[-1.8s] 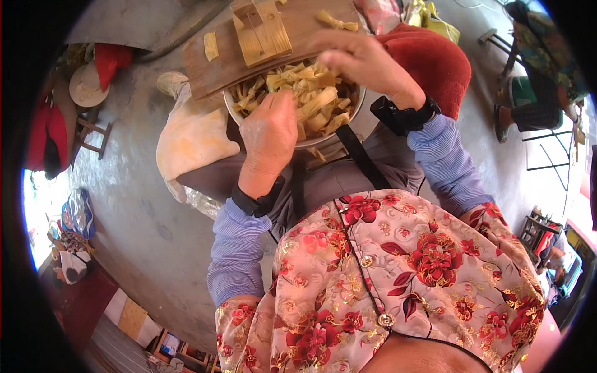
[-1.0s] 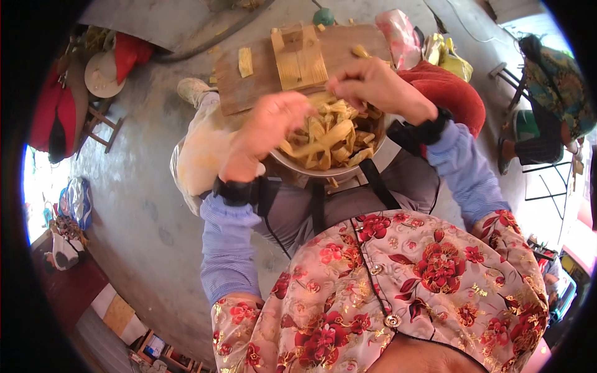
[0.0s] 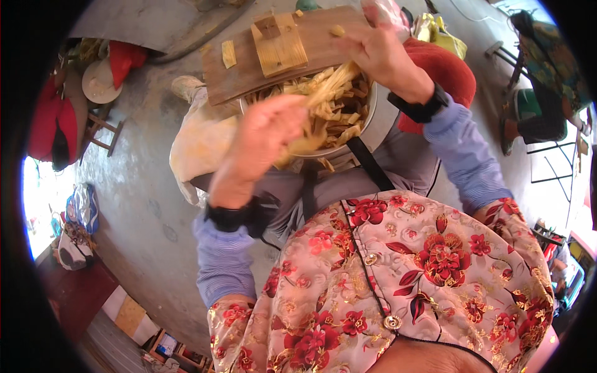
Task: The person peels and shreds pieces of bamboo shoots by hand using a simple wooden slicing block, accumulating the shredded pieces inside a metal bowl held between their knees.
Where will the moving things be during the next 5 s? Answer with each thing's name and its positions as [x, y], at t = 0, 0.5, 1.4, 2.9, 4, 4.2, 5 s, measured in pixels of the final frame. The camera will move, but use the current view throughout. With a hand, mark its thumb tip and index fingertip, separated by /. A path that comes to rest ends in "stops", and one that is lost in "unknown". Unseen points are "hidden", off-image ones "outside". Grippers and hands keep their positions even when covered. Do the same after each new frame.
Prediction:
pale yellow bamboo shoot strip: [328, 89] [326, 70] [333, 76] [273, 62] [336, 79] [333, 90] [340, 73]
left hand: [301, 105]/[316, 107] [335, 90]/[338, 82] [334, 80]/[325, 79] [257, 64]/[253, 66] [339, 98]/[343, 96] [319, 104]/[323, 89] [336, 77]/[327, 60]
right hand: [343, 48]/[339, 46] [330, 72]/[324, 67] [330, 88]/[323, 81] [305, 52]/[306, 51] [335, 78]/[327, 63] [326, 92]/[332, 102] [334, 83]/[330, 78]

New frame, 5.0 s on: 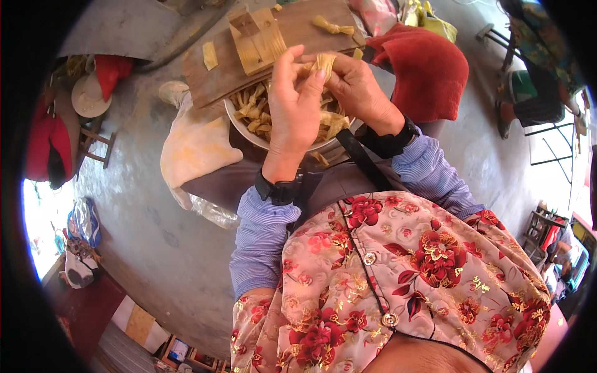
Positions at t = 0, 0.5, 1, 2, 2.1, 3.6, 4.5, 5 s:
pale yellow bamboo shoot strip: [324, 65] [318, 66] [321, 116] [262, 58] [261, 57] [309, 69] [315, 78] [302, 93]
left hand: [320, 70]/[310, 53] [316, 71]/[313, 70] [308, 107]/[302, 113] [247, 60]/[254, 58] [244, 58]/[251, 57] [317, 99]/[317, 89] [305, 88]/[313, 93] [289, 101]/[282, 108]
right hand: [319, 76]/[314, 71] [326, 78]/[323, 74] [338, 49]/[334, 47] [282, 42]/[282, 46] [281, 42]/[280, 44] [310, 67]/[313, 65] [313, 60]/[312, 57] [319, 96]/[317, 91]

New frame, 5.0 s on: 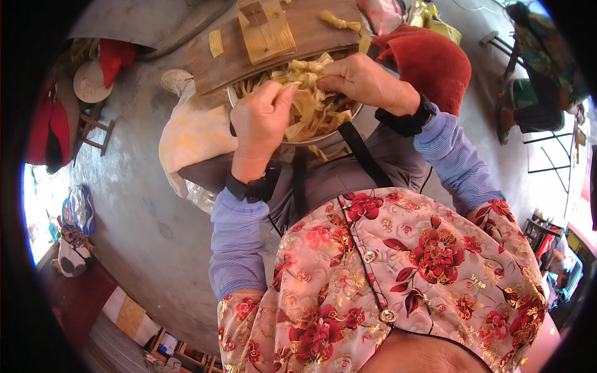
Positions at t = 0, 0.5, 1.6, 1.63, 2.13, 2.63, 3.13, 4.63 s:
pale yellow bamboo shoot strip: [307, 84] [299, 82] [313, 88] [319, 87] [321, 66] [316, 85] [314, 78] [308, 87]
left hand: [294, 90]/[286, 97] [301, 89]/[287, 97] [307, 89]/[316, 90] [316, 97]/[328, 100] [319, 83]/[325, 82] [302, 94]/[308, 79] [313, 84]/[309, 75] [293, 99]/[286, 103]
right hand: [323, 88]/[322, 84] [315, 86]/[313, 84] [303, 63]/[312, 62] [311, 59]/[323, 63] [316, 68]/[308, 63] [312, 86]/[313, 94] [310, 86]/[307, 87] [336, 82]/[339, 77]

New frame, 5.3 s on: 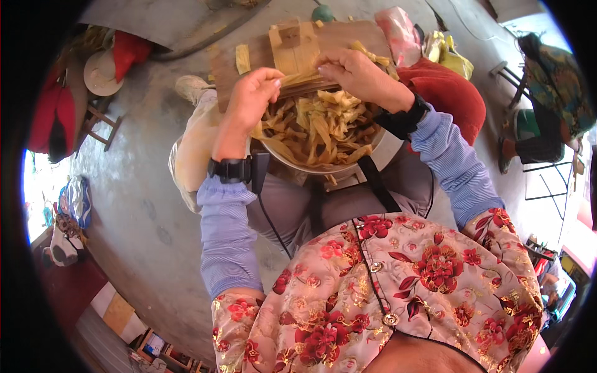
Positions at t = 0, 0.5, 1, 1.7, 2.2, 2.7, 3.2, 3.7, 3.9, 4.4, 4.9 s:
pale yellow bamboo shoot strip: [298, 78] [291, 81] [317, 137] [333, 76] [345, 97] hidden hidden hidden hidden hidden hidden
pale yellow bamboo shoot strip: hidden hidden hidden hidden hidden [338, 117] [332, 93] [335, 110] [336, 115] [350, 105] [324, 112]
left hand: [281, 79]/[285, 80] [274, 82]/[272, 83] [305, 86]/[308, 98] [315, 117]/[320, 107] [323, 115]/[326, 111] [318, 121]/[312, 131] [340, 110]/[345, 106] [324, 119]/[332, 100] [332, 125]/[338, 104] [341, 121]/[352, 132] [321, 124]/[313, 127]
right hand: [320, 72]/[318, 71] [322, 81]/[321, 72] [325, 143]/[329, 153] [332, 104]/[338, 103] [382, 101]/[364, 121] [348, 97]/[349, 100] [337, 91]/[336, 90] [332, 109]/[323, 118] [334, 115]/[327, 120] [349, 83]/[349, 80] [334, 119]/[326, 106]

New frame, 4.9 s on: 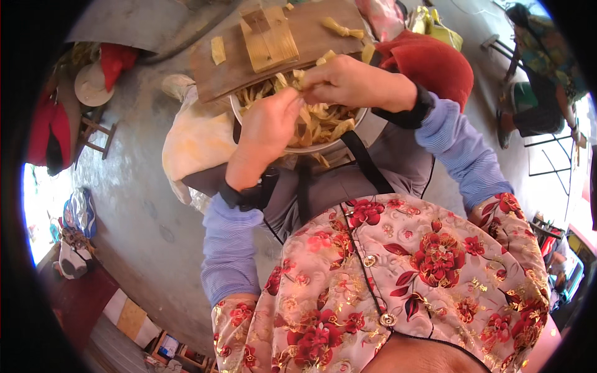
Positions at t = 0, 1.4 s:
pale yellow bamboo shoot strip: [302, 91] [313, 84]
left hand: [300, 103]/[293, 108] [293, 103]/[305, 103]
right hand: [312, 97]/[303, 85] [333, 45]/[338, 46]

